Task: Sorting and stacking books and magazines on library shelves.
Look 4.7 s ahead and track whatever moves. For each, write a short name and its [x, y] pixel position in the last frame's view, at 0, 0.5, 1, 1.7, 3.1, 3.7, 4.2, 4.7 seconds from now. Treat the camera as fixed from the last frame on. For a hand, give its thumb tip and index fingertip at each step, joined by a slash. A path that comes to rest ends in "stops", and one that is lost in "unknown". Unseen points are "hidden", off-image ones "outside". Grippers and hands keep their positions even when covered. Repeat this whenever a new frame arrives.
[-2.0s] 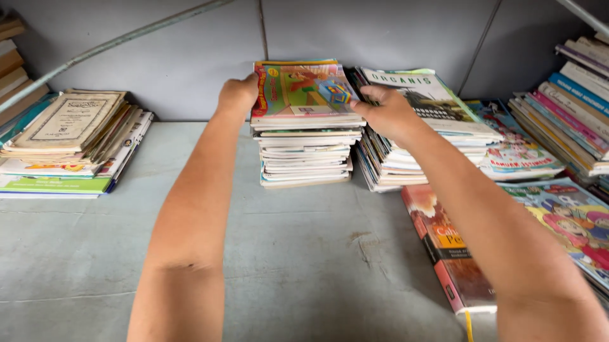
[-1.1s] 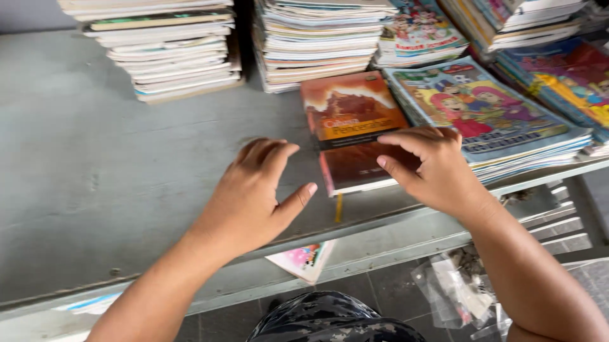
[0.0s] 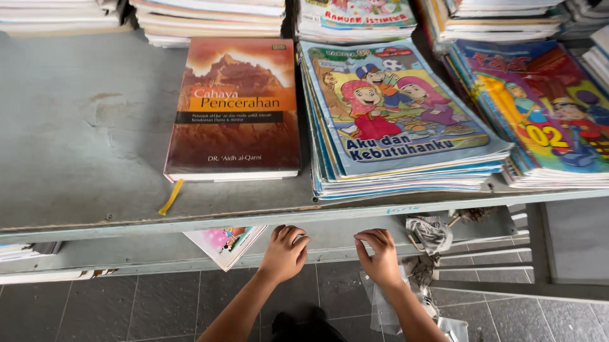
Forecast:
left hand: [304, 246]/[307, 241] [309, 223]/[308, 213] [319, 210]/[317, 204] [317, 207]/[315, 200] [312, 180]/[305, 184] [308, 187]/[302, 188] [309, 181]/[302, 184] [317, 177]/[310, 179]
right hand: [358, 244]/[355, 238] [327, 232]/[324, 228] [325, 227]/[325, 220] [320, 227]/[324, 222] unknown

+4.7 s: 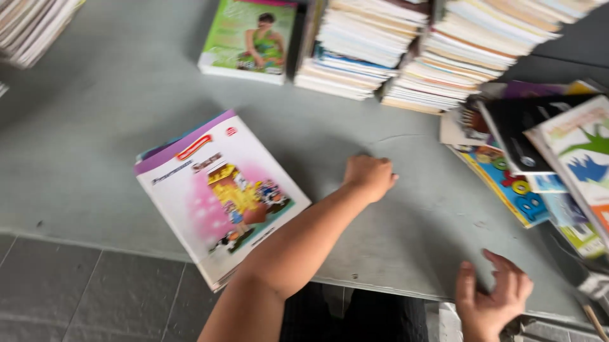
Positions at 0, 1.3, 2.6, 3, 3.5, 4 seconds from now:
stack of books with Penemuan Susu cover: [222, 195] [224, 186] [419, 169] [427, 172] [385, 194] [387, 201]
left hand: [393, 176]/[378, 178] [207, 186]/[183, 187] [373, 179]/[363, 144] [374, 177]/[369, 153] [347, 177]/[337, 171] [340, 163]/[331, 173]
right hand: [470, 267]/[488, 256] [282, 187]/[293, 161] [423, 188]/[448, 162] [433, 184]/[454, 155] [489, 179]/[502, 162] [557, 182]/[563, 162]

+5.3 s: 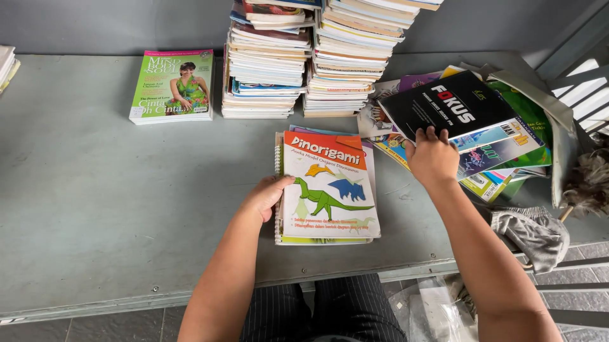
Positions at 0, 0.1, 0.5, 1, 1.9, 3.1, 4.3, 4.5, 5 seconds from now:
white and orange Dinorigami book: [329, 186] [327, 186] [364, 192] [364, 192] [364, 192] [364, 192] [351, 164] [349, 161] [352, 153]
black FOKUS book: [447, 106] [442, 110] [323, 177] [315, 192] [310, 246] hidden hidden hidden hidden
blue Amatullah magazine: [481, 138] [481, 138] [481, 138] [454, 118] [312, 191] [273, 184] [251, 184] [262, 180] [264, 174]
ar-risalah Syukur magazine: [495, 152] [495, 152] [495, 152] [495, 152] [476, 132] [315, 195] [305, 208] [307, 211] [311, 207]
green Barney book: [528, 119] [528, 119] [528, 119] [528, 119] [528, 119] [409, 139] [308, 139] [295, 139] [284, 135]
left hand: [294, 177]/[292, 184] [295, 178]/[292, 184] [275, 143]/[278, 161] [301, 178]/[293, 184] [290, 178]/[289, 184] [292, 182]/[289, 186] [273, 196]/[272, 195] [289, 204]/[276, 203] [293, 195]/[263, 195]
right hand: [405, 144]/[421, 131] [412, 140]/[419, 135] [355, 231]/[343, 223] [418, 151]/[435, 132] [435, 153]/[441, 140] [405, 198]/[394, 182] [369, 235]/[359, 214] [374, 229]/[354, 213] [336, 222]/[346, 205]

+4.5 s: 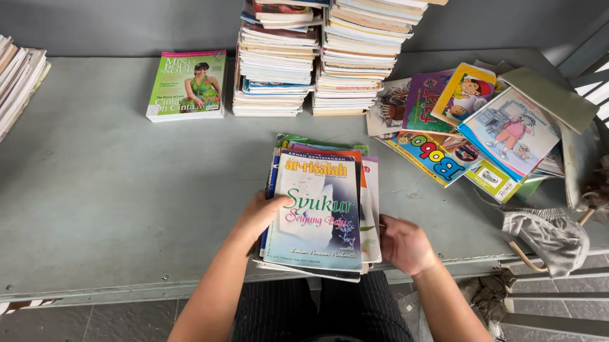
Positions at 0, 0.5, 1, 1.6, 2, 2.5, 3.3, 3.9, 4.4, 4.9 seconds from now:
stack of books with Penemuan Susu cover: [372, 185] [373, 177] [355, 131] [365, 156] [367, 153] [359, 140] hidden hidden hidden hidden
white and orange Dinorigami book: [358, 161] [360, 154] [370, 146] [441, 181] [435, 181] [427, 166] [388, 152] [374, 178] stops
blue Amatullah magazine: [273, 181] [275, 175] [274, 189] [287, 194] [288, 194] [283, 186] [285, 163] [291, 177] [291, 177] hidden
ar-risalah Syukur magazine: [316, 211] [320, 208] [350, 199] [351, 205] [349, 205] [345, 196] [334, 180] [335, 194] [334, 195] hidden
green Barney book: [304, 140] [294, 136] [383, 92] [374, 124] [377, 132] [369, 115] [333, 95] [287, 161] stops
Jill's Glasses picture book: [509, 131] [509, 131] [509, 131] [509, 131] [509, 131] [509, 131] [509, 131] [507, 127] [500, 128] [330, 187]
left hand: [298, 204]/[286, 203] [302, 195]/[274, 195] [322, 199]/[284, 171] [335, 207]/[294, 178] [330, 212]/[300, 185] [327, 207]/[299, 185] [323, 196]/[299, 192] [309, 198]/[299, 205] [308, 199]/[298, 204] [289, 188]/[296, 201]
right hand: [383, 231]/[364, 215] [345, 223]/[355, 206] [373, 224]/[393, 189] [366, 212]/[390, 182] [368, 225]/[383, 192] [359, 228]/[379, 195] [362, 227]/[375, 203] [491, 169]/[508, 141] [494, 169]/[496, 146] [361, 243]/[345, 220]

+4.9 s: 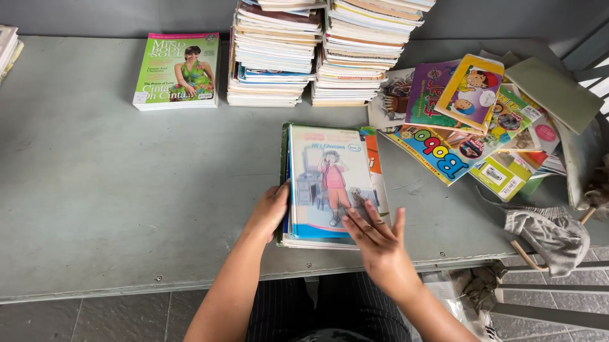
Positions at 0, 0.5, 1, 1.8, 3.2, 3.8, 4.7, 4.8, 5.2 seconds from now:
Jill's Glasses picture book: [330, 182] [338, 249] stops
purple Fajar magazine: [435, 95] [435, 95] [438, 97] [267, 166] [114, 259] stops
colorful Bobo magazine: [455, 144] [455, 144] [455, 144] [455, 144] [514, 115] [295, 175] [179, 208] stops
white Beruang bear book: [388, 99] [388, 99] [388, 99] [388, 99] [388, 99] [388, 99] [527, 89] [497, 107] [331, 182]
left hand: [287, 182]/[293, 194] [307, 184]/[298, 198] [297, 187]/[297, 196] [298, 188]/[297, 193] [294, 187]/[293, 198] [236, 199]/[219, 159] [267, 165]/[262, 165] [261, 158]/[270, 160] [298, 173]/[282, 155]
right hand: [361, 241]/[346, 217] [435, 144]/[448, 123] [466, 123]/[487, 124] [369, 121]/[351, 125] [581, 198]/[571, 176] [386, 203]/[378, 179] outside/[577, 94] [589, 104]/[583, 70] [412, 143]/[433, 125]

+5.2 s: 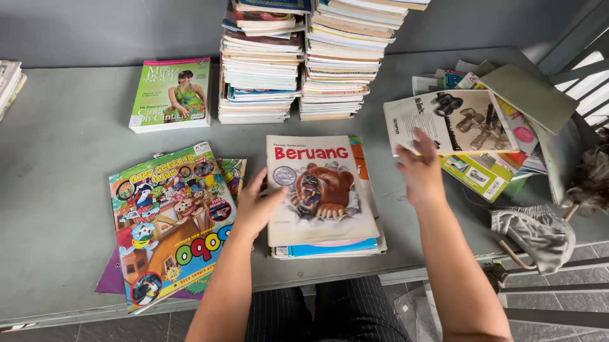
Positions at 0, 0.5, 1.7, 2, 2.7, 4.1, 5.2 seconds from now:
Jill's Glasses picture book: [333, 249] [333, 249] [333, 249] [333, 249] [333, 249] [333, 249] [330, 279]
white Beruang bear book: [319, 190] [327, 193] [286, 166] [277, 161] [277, 161] [277, 161] hidden
white magazine with 'In 1969' ad: [451, 122] [454, 119] [312, 202] [325, 194] [325, 183] [319, 175] [335, 181]
left hand: [287, 183]/[273, 166] [294, 197]/[277, 167] [252, 173]/[280, 166] [294, 200]/[281, 171] [278, 177]/[275, 169] [297, 168]/[272, 189] [303, 210]/[282, 176]
right hand: [397, 148]/[417, 131] [433, 141]/[447, 150] [353, 173]/[339, 170] [379, 170]/[370, 136] [367, 174]/[371, 163] [356, 205]/[368, 192] [374, 209]/[378, 182]

